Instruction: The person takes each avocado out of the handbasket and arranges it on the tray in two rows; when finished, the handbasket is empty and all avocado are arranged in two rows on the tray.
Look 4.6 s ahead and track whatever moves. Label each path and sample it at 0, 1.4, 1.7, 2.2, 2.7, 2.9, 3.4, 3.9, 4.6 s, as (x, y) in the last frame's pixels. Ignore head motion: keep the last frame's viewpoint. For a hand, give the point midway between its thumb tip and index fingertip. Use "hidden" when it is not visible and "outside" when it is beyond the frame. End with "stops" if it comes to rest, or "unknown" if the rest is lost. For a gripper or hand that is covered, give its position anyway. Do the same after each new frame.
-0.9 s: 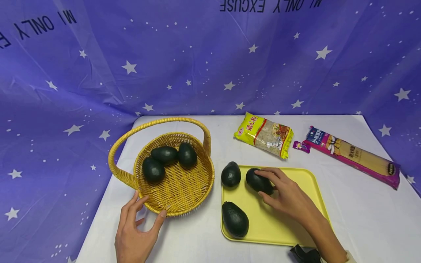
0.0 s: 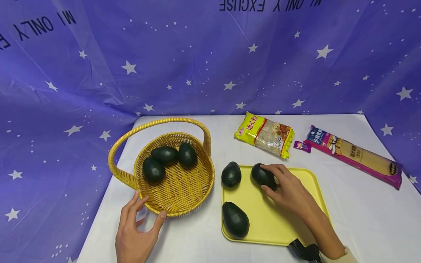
right hand: (261, 178) (256, 176) (248, 176) (234, 176) (224, 171) (220, 170) (211, 170) (201, 169) (190, 168)

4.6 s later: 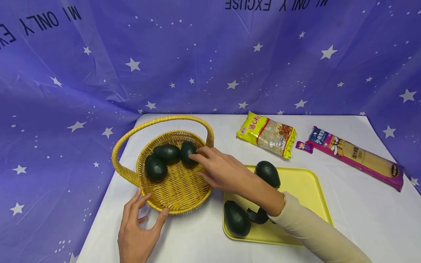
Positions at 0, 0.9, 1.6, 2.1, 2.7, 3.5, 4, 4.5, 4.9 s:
dark green avocado: (189, 154) (188, 154) (187, 154) (187, 154) (189, 158) (189, 163) (190, 165) (194, 165) (204, 166)
right hand: (193, 167) (184, 161) (182, 159) (183, 159) (183, 166) (183, 170) (184, 172) (189, 175) (198, 177)

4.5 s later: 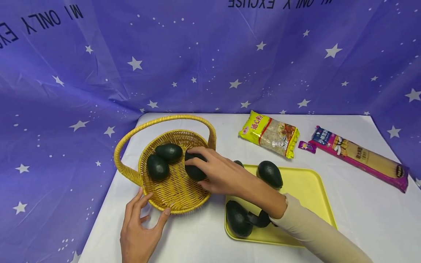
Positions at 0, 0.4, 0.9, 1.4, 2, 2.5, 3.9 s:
dark green avocado: (196, 165) (206, 166) (219, 168) (231, 170) (245, 176) (253, 184) (264, 206)
right hand: (191, 175) (200, 177) (213, 179) (226, 180) (240, 185) (248, 194) (259, 216)

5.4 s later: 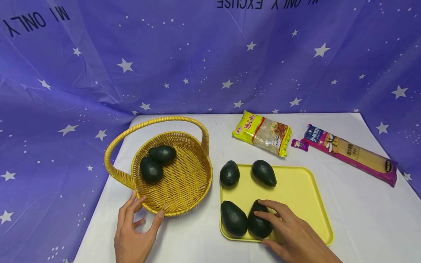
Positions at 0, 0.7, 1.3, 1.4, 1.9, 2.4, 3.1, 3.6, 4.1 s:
right hand: (258, 232) (253, 219) (244, 201) (241, 200) (230, 192) (219, 185) (198, 182) (180, 182) (166, 175)

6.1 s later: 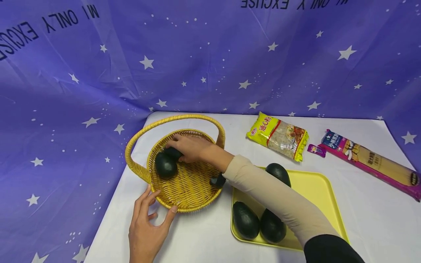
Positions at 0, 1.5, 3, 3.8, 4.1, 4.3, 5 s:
dark green avocado: (175, 152) (177, 151) (198, 160) (215, 164) (224, 166) (229, 166) (244, 166)
right hand: (170, 155) (172, 155) (193, 164) (210, 170) (217, 171) (221, 171) (240, 171)

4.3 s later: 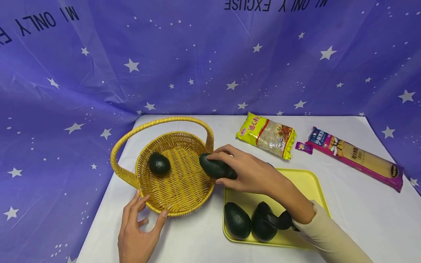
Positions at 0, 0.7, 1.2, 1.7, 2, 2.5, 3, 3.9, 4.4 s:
dark green avocado: (218, 167) (233, 166) (250, 165) (266, 165) (275, 166) (288, 168) (297, 172) (309, 179) (310, 180)
right hand: (211, 172) (229, 172) (246, 169) (262, 169) (272, 169) (285, 172) (294, 175) (305, 181) (305, 182)

